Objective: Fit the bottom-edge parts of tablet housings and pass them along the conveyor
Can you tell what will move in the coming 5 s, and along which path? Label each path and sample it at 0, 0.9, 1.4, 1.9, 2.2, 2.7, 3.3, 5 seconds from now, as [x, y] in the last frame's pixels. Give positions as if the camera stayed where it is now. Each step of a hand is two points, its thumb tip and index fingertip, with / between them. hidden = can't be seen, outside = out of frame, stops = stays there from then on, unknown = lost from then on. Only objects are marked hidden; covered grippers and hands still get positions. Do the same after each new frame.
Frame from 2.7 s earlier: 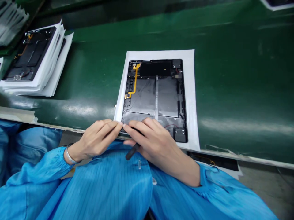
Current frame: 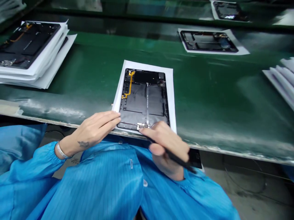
black tablet housing on white sheet: [145, 101] [145, 100] [144, 99] [145, 99] [145, 99] [144, 99] [145, 99] [26, 41]
black tweezers: [170, 154] [155, 158] [146, 125] [146, 128] [146, 130] [148, 130] [160, 146] [212, 132]
left hand: [112, 126]/[120, 119] [115, 126]/[124, 122] [123, 127]/[126, 123] [112, 127]/[120, 123] [114, 126]/[123, 123] [116, 126]/[121, 125] [126, 128]/[132, 125] [28, 12]/[20, 4]
right hand: [146, 149]/[135, 130] [142, 136]/[136, 131] [130, 122]/[126, 125] [130, 125]/[126, 126] [130, 125]/[126, 127] [133, 126]/[130, 128] [142, 136]/[137, 135] [185, 123]/[173, 126]

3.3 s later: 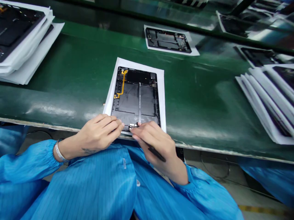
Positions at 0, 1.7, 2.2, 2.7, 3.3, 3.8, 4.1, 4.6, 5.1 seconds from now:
black tablet housing on white sheet: [137, 100] outside stops
black tablet housing on white sheet: [168, 40] [168, 40] [174, 31] [183, 19] [141, 97] [135, 101] stops
black tweezers: [151, 148] [198, 133] [193, 139] [202, 139] [255, 202] [174, 151] [133, 141] [125, 135] [123, 144]
left hand: [118, 129]/[124, 126] outside unknown
right hand: [134, 137]/[129, 137] [174, 126]/[163, 128] [179, 131]/[169, 133] [188, 131]/[170, 128] [209, 179]/[180, 163] [154, 138]/[141, 127] [127, 130]/[117, 127] [120, 124]/[116, 130] [122, 129]/[114, 124]

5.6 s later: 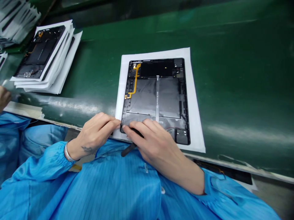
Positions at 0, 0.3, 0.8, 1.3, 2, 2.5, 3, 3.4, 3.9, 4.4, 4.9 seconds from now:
black tablet housing on white sheet: [156, 99] [156, 100] [152, 98] [151, 99] [149, 100] [149, 98] [142, 104] [147, 101] [146, 101] [145, 101] [143, 99]
black tweezers: [131, 147] [131, 147] [138, 138] [144, 129] [142, 130] [140, 131] [148, 144] [157, 159] [158, 166] [183, 179] [155, 134]
left hand: [116, 127]/[120, 124] [113, 134]/[123, 127] [124, 133]/[129, 116] [126, 132]/[132, 117] [126, 132]/[132, 118] [126, 132]/[132, 117] [115, 127]/[123, 119] [118, 130]/[127, 125] [118, 130]/[127, 125] [120, 131]/[130, 127] [127, 132]/[134, 126]
right hand: [133, 133]/[125, 128] [130, 135]/[124, 128] [142, 132]/[131, 123] [142, 130]/[128, 124] [131, 135]/[131, 131] [129, 135]/[130, 131] unknown

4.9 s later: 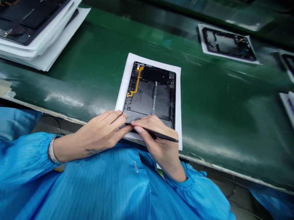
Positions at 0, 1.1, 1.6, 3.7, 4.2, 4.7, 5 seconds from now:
black tablet housing on white sheet: [151, 99] [151, 98] [151, 101] [21, 7] stops
black tablet housing on white sheet: [228, 45] [228, 45] [228, 45] [228, 45] hidden [162, 89] [149, 100]
black tweezers: [154, 133] [161, 140] [168, 150] [209, 150] [228, 157] hidden hidden
left hand: [124, 128]/[130, 123] [118, 127]/[122, 126] [128, 129]/[134, 125] unknown
right hand: [136, 127]/[130, 127] [142, 131]/[137, 131] [149, 139]/[144, 137] [192, 138]/[184, 139] [210, 148]/[194, 140] [280, 213]/[253, 175] [238, 196]/[235, 169]

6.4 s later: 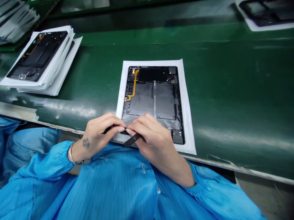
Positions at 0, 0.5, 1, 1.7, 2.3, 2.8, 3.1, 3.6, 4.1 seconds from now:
black tweezers: [134, 139] [130, 146] [127, 147] [145, 128] [144, 130] [146, 129] hidden hidden hidden
left hand: [124, 127]/[124, 128] [118, 127]/[121, 128] [111, 132]/[120, 125] [125, 134]/[132, 114] [128, 133]/[136, 115] stops
right hand: [134, 129]/[127, 133] [132, 134]/[124, 128] [132, 134]/[123, 128] [141, 127]/[129, 123] [143, 132]/[123, 122] [141, 131]/[129, 127] [141, 132]/[129, 128] [131, 135]/[134, 135] [130, 136]/[134, 137]

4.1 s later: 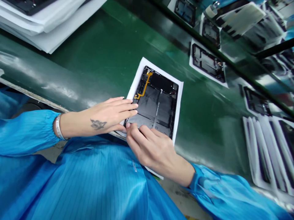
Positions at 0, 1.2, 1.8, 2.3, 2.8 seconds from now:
black tweezers: hidden [187, 176] [156, 165] [161, 135] [158, 139]
left hand: [127, 127]/[137, 113] [127, 127]/[132, 121] [122, 125]/[130, 123] [131, 133]/[136, 124] [124, 127]/[130, 124]
right hand: [130, 132]/[130, 133] [180, 170]/[151, 134] [145, 144]/[143, 138] [145, 126]/[139, 128] [142, 128]/[136, 130]

